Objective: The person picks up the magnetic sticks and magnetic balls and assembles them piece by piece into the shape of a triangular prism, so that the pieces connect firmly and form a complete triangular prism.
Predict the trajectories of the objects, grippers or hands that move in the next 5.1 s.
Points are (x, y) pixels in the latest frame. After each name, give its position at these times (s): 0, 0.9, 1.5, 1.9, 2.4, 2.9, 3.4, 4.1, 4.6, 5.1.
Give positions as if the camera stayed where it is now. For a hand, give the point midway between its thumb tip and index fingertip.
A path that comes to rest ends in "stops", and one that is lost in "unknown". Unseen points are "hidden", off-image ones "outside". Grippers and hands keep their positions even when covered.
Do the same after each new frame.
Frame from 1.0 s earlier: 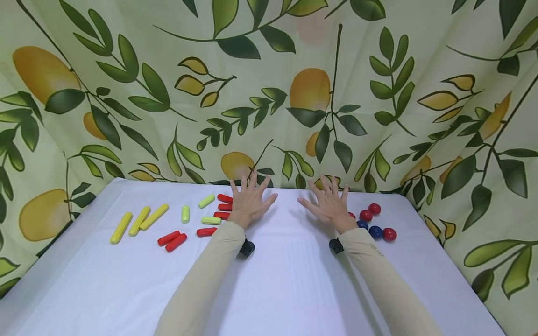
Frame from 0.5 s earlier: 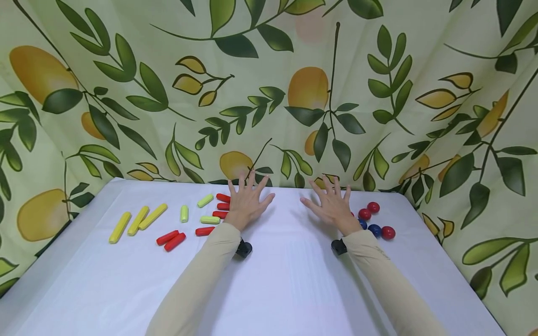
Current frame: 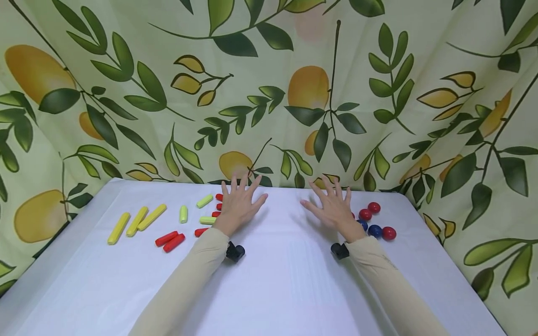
short red magnetic stick: (217, 215) (217, 215) (217, 215) (224, 215) (225, 215) (228, 213) (235, 218) (247, 229) (256, 236) (263, 242)
red magnetic ball: hidden hidden hidden (343, 217) (333, 217) (322, 218) (313, 222) (301, 228) (291, 236) (286, 241)
right hand: (309, 192) (324, 204) (329, 212) (339, 219) (333, 219) (322, 222) (314, 225) (301, 232) (291, 240) (286, 245)

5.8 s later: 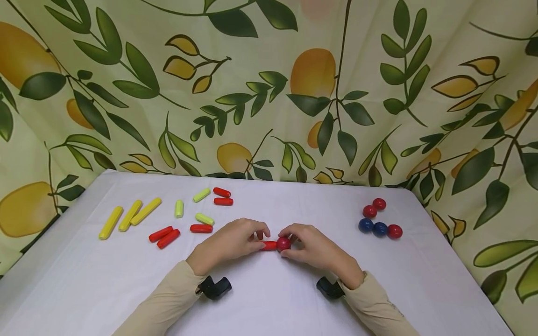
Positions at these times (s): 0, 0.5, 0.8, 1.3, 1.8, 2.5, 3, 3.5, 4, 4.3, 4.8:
short red magnetic stick: (267, 245) (267, 244) (267, 243) (268, 245) (267, 246) (270, 244) (271, 245) (273, 246) (274, 242) (277, 241) (279, 242)
red magnetic ball: (283, 245) (285, 244) (284, 247) (283, 255) (282, 257) (279, 259) (279, 259) (280, 258) (279, 259) (277, 259) (274, 258)
blue magnetic ball: (366, 225) (366, 225) (366, 225) (366, 225) (366, 225) (366, 225) (366, 225) (366, 225) (362, 224) (352, 222) (343, 225)
left hand: (268, 244) (253, 229) (254, 233) (263, 246) (268, 250) (274, 249) (276, 251) (281, 256) (283, 261) stops
right hand: (283, 249) (283, 250) (282, 252) (282, 259) (299, 240) (321, 226) (341, 220) (352, 223) (356, 226) (347, 224) (343, 229)

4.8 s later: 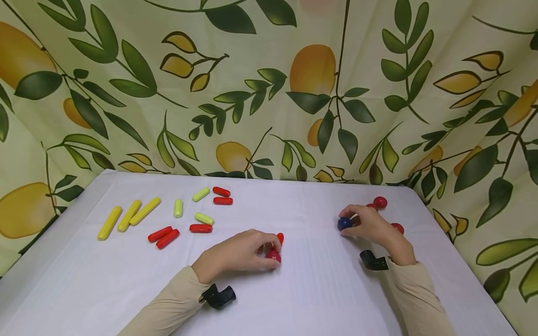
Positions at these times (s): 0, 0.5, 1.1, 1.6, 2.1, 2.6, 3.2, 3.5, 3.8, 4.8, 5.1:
short red magnetic stick: (279, 242) (284, 244) (287, 247) (286, 249) (282, 248) (281, 248) (280, 249) (279, 250) (279, 251) (274, 258) (273, 259)
red magnetic ball: (274, 259) (273, 259) (271, 260) (269, 258) (262, 250) (261, 250) (261, 251) (260, 252) (259, 253) (255, 258) (253, 259)
blue magnetic ball: (344, 224) (329, 223) (310, 230) (304, 237) (299, 244) (298, 245) (298, 246) (298, 247) (298, 249) (293, 256) (292, 258)
short light green magnetic stick: (204, 218) (204, 218) (204, 218) (204, 218) (204, 218) (204, 218) (204, 218) (204, 218) (207, 219) (222, 219) (228, 221)
left hand: (281, 265) (280, 265) (278, 267) (275, 265) (268, 258) (260, 243) (235, 231) (220, 225) (213, 223) (227, 221) (233, 225)
right hand: (344, 228) (330, 227) (311, 235) (306, 241) (299, 247) (298, 249) (297, 251) (297, 252) (297, 254) (292, 262) (290, 264)

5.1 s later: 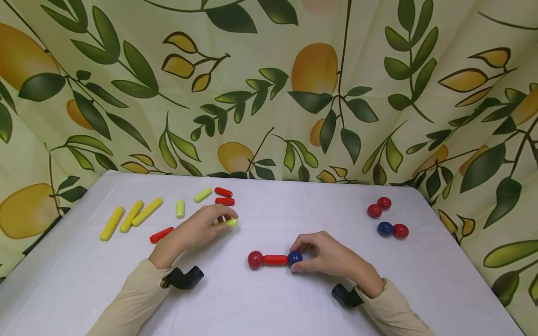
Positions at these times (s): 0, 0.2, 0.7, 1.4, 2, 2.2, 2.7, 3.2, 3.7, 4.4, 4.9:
short red magnetic stick: (275, 260) (274, 261) (272, 263) (270, 267) (271, 267) (270, 268) (270, 266) (268, 267) (265, 268) stops
blue magnetic ball: (294, 259) (294, 261) (292, 263) (291, 269) (291, 271) (290, 271) (290, 272) (284, 281) (278, 286) (273, 290) (274, 290)
short light green magnetic stick: (230, 222) (233, 227) (240, 232) (249, 241) (253, 241) (253, 241) (257, 241) (263, 240) stops
left hand: (235, 226) (238, 230) (245, 235) (256, 239) (259, 238) (259, 238) (256, 255) stops
right hand: (292, 265) (292, 267) (290, 269) (289, 275) (289, 278) (289, 278) (288, 278) (291, 268) (307, 247) (328, 230) (346, 224)

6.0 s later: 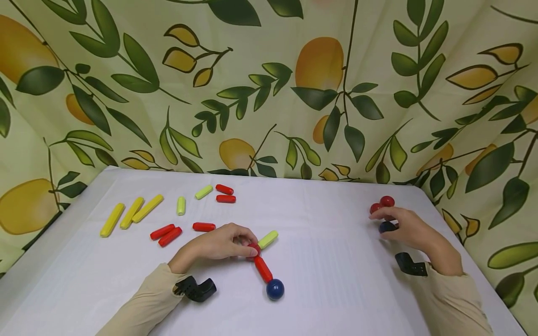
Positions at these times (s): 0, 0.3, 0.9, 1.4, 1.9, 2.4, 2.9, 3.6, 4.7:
short red magnetic stick: (264, 271) (264, 270) (264, 270) (262, 271) (262, 271) (264, 271) (264, 271) (264, 269) (270, 253)
red magnetic ball: (254, 251) (254, 251) (255, 249) (256, 250) (258, 250) (261, 250) (262, 250) (262, 248) (272, 235)
blue magnetic ball: (275, 289) (275, 289) (274, 290) (268, 294) (267, 294) (269, 295) (267, 296) (266, 292) (268, 274)
short light green magnetic stick: (268, 240) (268, 239) (270, 239) (273, 242) (275, 243) (278, 245) (281, 246) (281, 251) (290, 242)
blue magnetic ball: (387, 228) (378, 230) (360, 227) (338, 229) (320, 236) (310, 238) (299, 240) (301, 251) (309, 246)
left hand: (258, 253) (258, 253) (261, 252) (262, 252) (265, 252) (267, 252) (268, 251) (267, 249) (226, 231)
right hand: (380, 231) (376, 235) (359, 234) (338, 234) (319, 242) (310, 243) (300, 246) (297, 257) (306, 251)

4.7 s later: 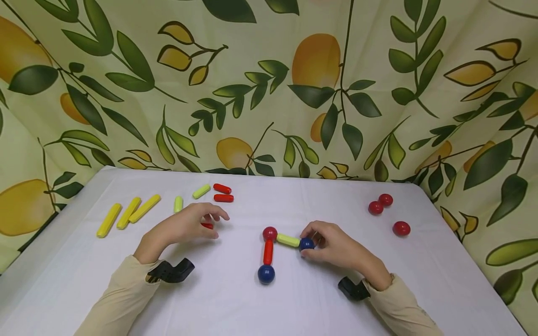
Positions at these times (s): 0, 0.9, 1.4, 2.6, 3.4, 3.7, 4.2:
short red magnetic stick: (268, 252) (268, 247) (265, 246) hidden hidden (261, 234) (256, 241)
blue magnetic ball: (266, 273) (263, 266) (258, 266) (247, 258) hidden hidden (244, 254)
blue magnetic ball: (307, 245) (306, 247) (304, 250) (296, 252) (292, 257) stops
short red magnetic stick: (205, 226) (209, 224) (229, 220) (258, 239) (270, 256) stops
left hand: (224, 230) (214, 227) (234, 223) (266, 243) (277, 261) (278, 263) (257, 257)
right hand: (304, 250) (305, 252) (304, 257) (296, 258) (292, 263) stops

